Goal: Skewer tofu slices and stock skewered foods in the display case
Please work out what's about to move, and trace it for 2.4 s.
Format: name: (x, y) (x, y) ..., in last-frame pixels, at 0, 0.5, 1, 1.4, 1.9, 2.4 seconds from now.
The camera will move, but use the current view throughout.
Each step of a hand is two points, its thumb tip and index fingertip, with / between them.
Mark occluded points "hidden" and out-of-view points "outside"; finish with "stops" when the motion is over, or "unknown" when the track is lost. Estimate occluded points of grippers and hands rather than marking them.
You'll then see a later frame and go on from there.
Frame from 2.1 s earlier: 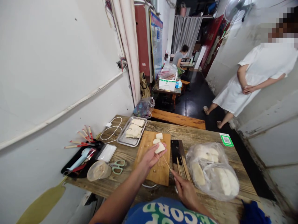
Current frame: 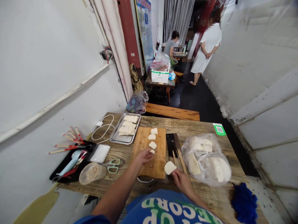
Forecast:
bamboo skewer: (170, 168) (168, 169) (169, 171) (168, 169) (168, 164) (167, 159)
white tofu slice: (152, 151) (152, 149) (152, 148) (153, 148) (155, 145) (156, 142)
left hand: (151, 150)/(150, 149) (150, 147)/(150, 145) (151, 146)/(151, 144) (152, 146)/(151, 143) (155, 143)/(154, 141) (157, 141)/(155, 138)
right hand: (174, 172)/(172, 177) (174, 178)/(171, 180) (176, 180)/(173, 184) (175, 178)/(173, 183) unknown

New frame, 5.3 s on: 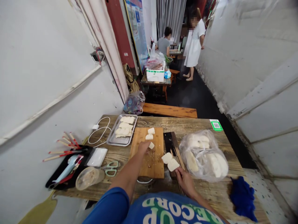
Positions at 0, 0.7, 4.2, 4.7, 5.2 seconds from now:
white tofu slice: (151, 146) (151, 146) (156, 145) (158, 146) (161, 145)
right hand: (177, 170)/(174, 172) (182, 170)/(178, 172) (175, 174)/(172, 179) (176, 172)/(174, 177) (176, 170)/(174, 174)

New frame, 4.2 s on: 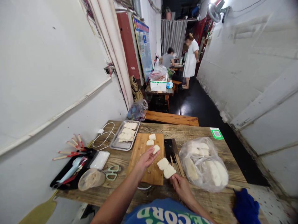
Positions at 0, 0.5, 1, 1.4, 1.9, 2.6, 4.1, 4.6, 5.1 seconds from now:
bamboo skewer: (169, 172) (170, 170) (171, 167) (170, 165) (167, 157) (159, 164) hidden hidden (156, 161)
white tofu slice: (169, 171) (170, 170) (171, 167) (170, 164) (166, 156) (158, 163) hidden hidden (155, 160)
white tofu slice: (162, 164) (164, 162) (164, 159) (163, 157) (161, 148) (153, 156) hidden hidden (148, 152)
white tofu slice: (156, 149) (158, 149) (160, 149) (160, 147) (159, 141) (151, 146) hidden hidden (145, 146)
right hand: (173, 176)/(170, 182) (173, 174)/(171, 180) (174, 173)/(171, 177) (173, 170)/(170, 174) (169, 161)/(167, 167) (163, 168)/(162, 174) unknown

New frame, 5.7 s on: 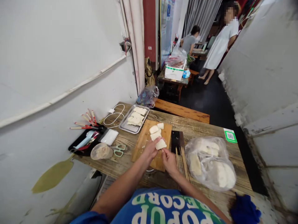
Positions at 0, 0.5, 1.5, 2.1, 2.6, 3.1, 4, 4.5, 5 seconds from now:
bamboo skewer: (162, 146) (160, 143) (155, 151) (146, 134) (137, 117) (139, 115) hidden hidden hidden
white tofu slice: (161, 144) (161, 142) (154, 146) (146, 134) (136, 121) (138, 119) stops
white tofu slice: (156, 136) (157, 134) (149, 140) (141, 131) (132, 120) (134, 118) stops
white tofu slice: (154, 129) (155, 127) (146, 135) (138, 128) (129, 119) (130, 117) stops
oblong tofu block: (195, 164) (195, 164) (195, 164) (195, 164) (195, 164) (195, 164) (195, 164) (210, 172) (148, 145)
left hand: (161, 137)/(161, 136) (162, 142)/(162, 142) (149, 141)/(151, 142) (138, 135)/(140, 134) (130, 147)/(133, 147) (147, 146)/(148, 145) unknown
right hand: (163, 151)/(159, 154) (162, 148)/(160, 152) (160, 157)/(157, 159) (152, 139)/(151, 141) (143, 116)/(143, 118) (171, 138)/(171, 134) unknown

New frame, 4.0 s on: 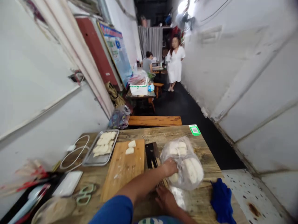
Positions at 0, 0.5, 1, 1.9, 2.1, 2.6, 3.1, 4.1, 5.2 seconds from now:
oblong tofu block: (173, 177) (181, 177) (121, 176) (127, 178) (127, 179) (129, 180) stops
dark cleaver: (150, 156) (150, 156) (153, 157) (154, 147) (135, 168) (131, 178) (131, 177) (131, 177) (131, 179)

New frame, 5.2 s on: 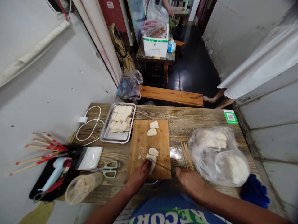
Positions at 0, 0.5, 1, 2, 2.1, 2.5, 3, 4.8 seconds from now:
oblong tofu block: (152, 162) (151, 159) (150, 161) (150, 159) (150, 159) (149, 163) (149, 163) (147, 166)
dark cleaver: (159, 164) (155, 166) (151, 167) (150, 169) (150, 169) (150, 170) (152, 174) (151, 177)
left hand: (146, 172)/(153, 165) (146, 171)/(152, 165) (145, 178)/(151, 170) (147, 176)/(152, 170) (147, 176)/(152, 170) (146, 182)/(150, 173) (146, 182)/(151, 174) (145, 177)/(144, 175)

